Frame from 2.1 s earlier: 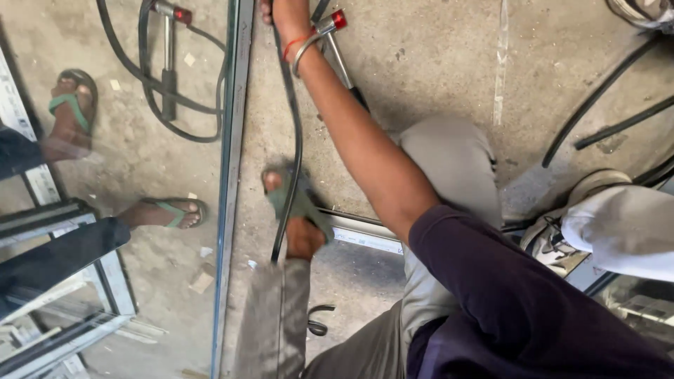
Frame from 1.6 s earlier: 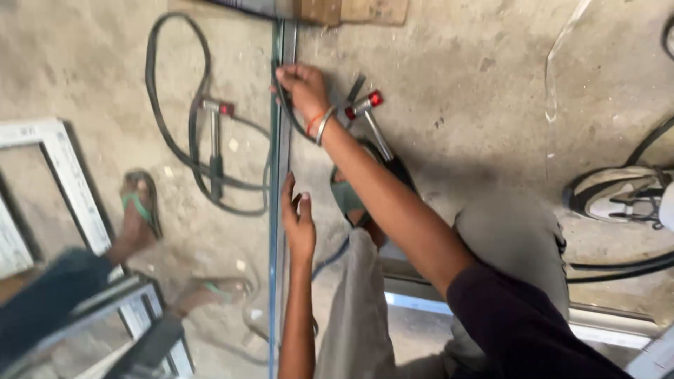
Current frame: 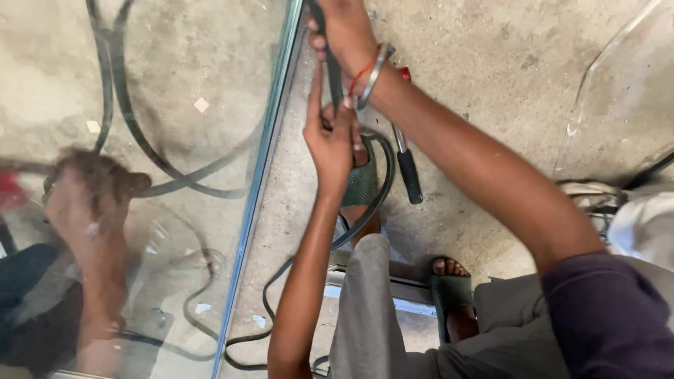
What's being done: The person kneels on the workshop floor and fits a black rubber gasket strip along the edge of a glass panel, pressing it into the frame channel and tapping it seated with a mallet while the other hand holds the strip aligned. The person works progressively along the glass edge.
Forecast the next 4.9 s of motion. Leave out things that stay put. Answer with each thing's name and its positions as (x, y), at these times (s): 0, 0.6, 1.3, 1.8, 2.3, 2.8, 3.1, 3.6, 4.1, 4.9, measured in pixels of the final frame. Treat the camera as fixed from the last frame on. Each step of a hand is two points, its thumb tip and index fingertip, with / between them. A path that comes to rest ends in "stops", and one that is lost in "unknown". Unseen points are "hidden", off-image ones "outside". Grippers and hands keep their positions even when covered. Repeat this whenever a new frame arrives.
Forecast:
long black rubber gasket strip: (388, 179) (390, 186) (308, 202) (432, 129) (359, 191) (253, 185) (347, 176) (272, 142) (261, 118) (266, 154)
left hand: (344, 104)/(328, 79) (261, 292)/(257, 295) (322, 207)/(314, 207) (145, 237)/(138, 238) (412, 328)/(398, 314) (339, 244)/(332, 232) (353, 265)/(346, 255) (293, 223)/(291, 213) (307, 191)/(306, 187) (327, 52)/outside
right hand: outside/(315, 6) (348, 96)/(339, 81) (300, 183)/(288, 171) outside (229, 288)/(234, 283) (314, 79)/(301, 106) (289, 87)/(289, 101) outside outside outside

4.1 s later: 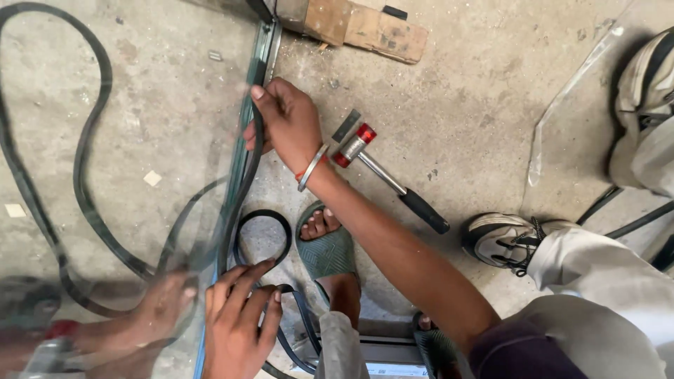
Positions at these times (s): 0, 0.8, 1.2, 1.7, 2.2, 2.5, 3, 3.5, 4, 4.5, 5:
long black rubber gasket strip: (225, 240) (233, 270) (282, 267) (285, 266) (220, 252) (207, 266) (205, 286) (203, 280) (211, 295) (206, 286) (206, 278)
red-faced mallet with steel shaft and black grip: (391, 182) (391, 182) (391, 182) (391, 182) (367, 233) (329, 195) (288, 141) (297, 170) (271, 166) (264, 146) (334, 191)
left hand: (275, 296)/(273, 291) (279, 174)/(259, 135) (271, 144)/(259, 98) (265, 140)/(247, 102) (247, 148)/(223, 112) (248, 162)/(217, 118) (255, 182)/(225, 152) (235, 188)/(216, 154) (252, 197)/(233, 155) (249, 200)/(236, 159) (243, 183)/(228, 154)
right hand: (254, 88)/(261, 109) (261, 80)/(266, 90) (257, 71)/(261, 86) (254, 76)/(259, 79) (364, 239)/(374, 219) (330, 202)/(337, 163) (294, 152)/(295, 108) (287, 183)/(294, 138) (279, 171)/(290, 124) (282, 171)/(289, 130) (317, 190)/(336, 151)

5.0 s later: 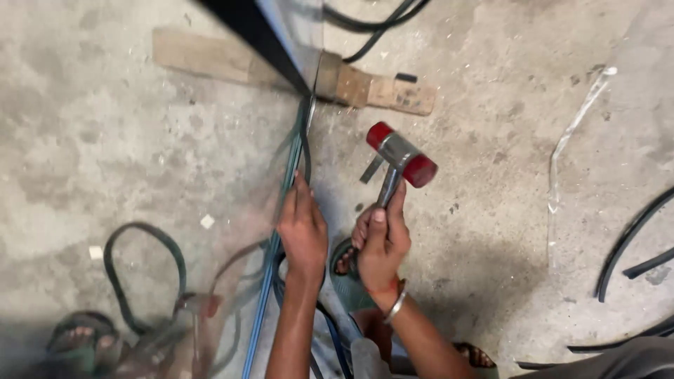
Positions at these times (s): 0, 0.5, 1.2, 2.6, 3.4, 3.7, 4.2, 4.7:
long black rubber gasket strip: (277, 276) (272, 302) (302, 207) (276, 297) (282, 249) (279, 246) (270, 249) (270, 230)
red-faced mallet with steel shaft and black grip: (383, 200) (329, 178) (361, 183) (332, 179) (360, 153) (348, 161) (355, 149) (333, 130)
left hand: (306, 197)/(296, 173) (303, 204)/(294, 173) (300, 217)/(287, 198) (289, 220)/(276, 201) (280, 266)/(282, 257) (278, 263)/(277, 253) (272, 259)/(264, 247) (279, 253)/(274, 239)
right hand: (368, 200)/(383, 169) (331, 174)/(338, 138) (341, 184)/(355, 146) (337, 181)/(345, 146) (347, 148)/(359, 115) (333, 154)/(349, 118) (342, 157)/(352, 117) (337, 136)/(350, 96)

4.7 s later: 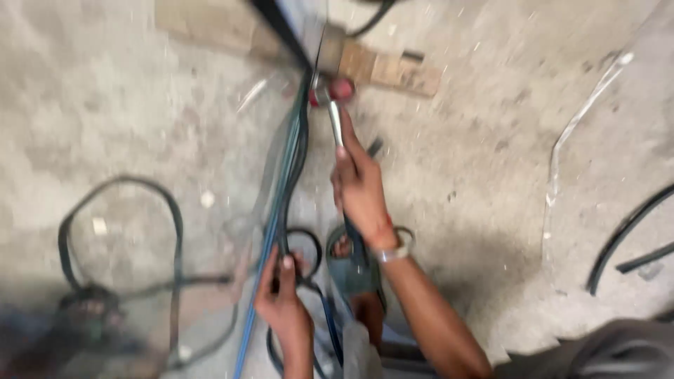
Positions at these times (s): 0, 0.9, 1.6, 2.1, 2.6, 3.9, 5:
long black rubber gasket strip: (283, 242) (278, 266) (277, 273) (286, 295) (297, 320) (256, 307) (266, 300)
red-faced mallet with steel shaft and black grip: (341, 153) (355, 175) (408, 232) (443, 258) (361, 228) (377, 221) (343, 184)
left hand: (291, 265)/(287, 251) (273, 262)/(297, 255) (290, 325)/(290, 322) unknown
right hand: (347, 156)/(361, 117) (353, 172)/(367, 133) (411, 243)/(404, 216) (430, 273)/(430, 261) (364, 239)/(370, 205) (354, 222)/(382, 192) (343, 208)/(359, 171)

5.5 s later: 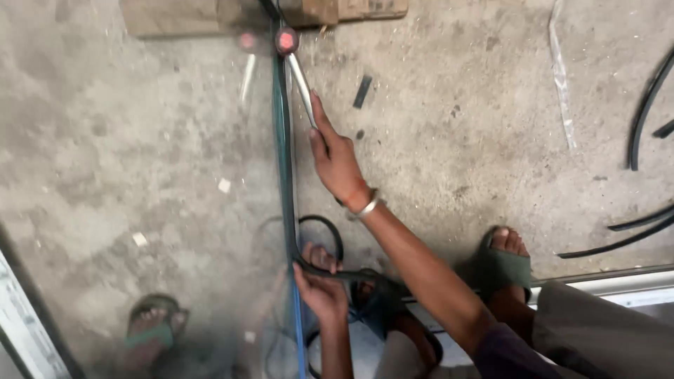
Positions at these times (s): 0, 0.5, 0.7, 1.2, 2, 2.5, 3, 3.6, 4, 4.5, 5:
long black rubber gasket strip: (292, 247) (293, 254) (293, 244) (300, 255) (302, 254) (305, 264) (301, 253) (285, 281) (295, 288) (292, 279) (292, 280)
red-faced mallet with steel shaft and black grip: (312, 118) (307, 148) (328, 146) (329, 153) (312, 132) (338, 135) (299, 137) (307, 152) (308, 138) (311, 131) (310, 137)
left hand: (293, 262)/(312, 244) (294, 270)/(309, 256) (296, 263)/(310, 246) (303, 273)/(311, 252) (304, 271)/(305, 252) (306, 273)/(312, 260) (304, 294)/(312, 284) (116, 283)/(128, 278) (109, 271)/(130, 281) (115, 265)/(138, 269) (198, 254)/(184, 248)
right hand: (315, 153)/(318, 113) (318, 156)/(327, 118) (317, 146)/(317, 104) (307, 132)/(312, 90) (311, 131)/(318, 95) (308, 119)/(313, 80) (303, 152)/(307, 110) (307, 143)/(309, 108) (311, 150)/(315, 113) (318, 150)/(326, 112) (316, 154)/(323, 115)

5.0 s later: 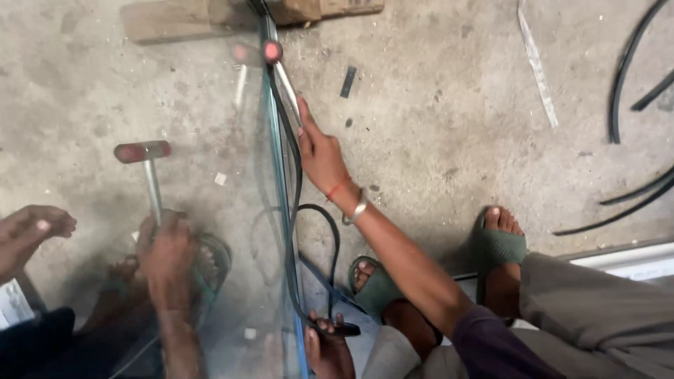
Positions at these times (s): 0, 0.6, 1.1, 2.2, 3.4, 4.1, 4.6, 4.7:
long black rubber gasket strip: (291, 268) (299, 274) (303, 274) (344, 236) (342, 240) (336, 306) (321, 308) (328, 308)
red-faced mallet with steel shaft and black grip: (299, 121) (311, 116) (321, 139) (361, 141) (350, 144) (390, 180) (446, 178) (454, 173)
left hand: (197, 242)/(184, 236) (186, 172)/(202, 168) (197, 140)/(203, 136) (313, 81)/(284, 30) (309, 215)/(298, 192) (309, 229)/(303, 203) (304, 239)/(292, 210) (304, 238)/(293, 210)
right hand: (306, 139)/(310, 99) (310, 128)/(314, 89) (328, 148)/(331, 112) (364, 147)/(353, 151) (346, 146)/(338, 144) (418, 192)/(393, 177) (464, 186)/(452, 181) (475, 180)/(465, 174)

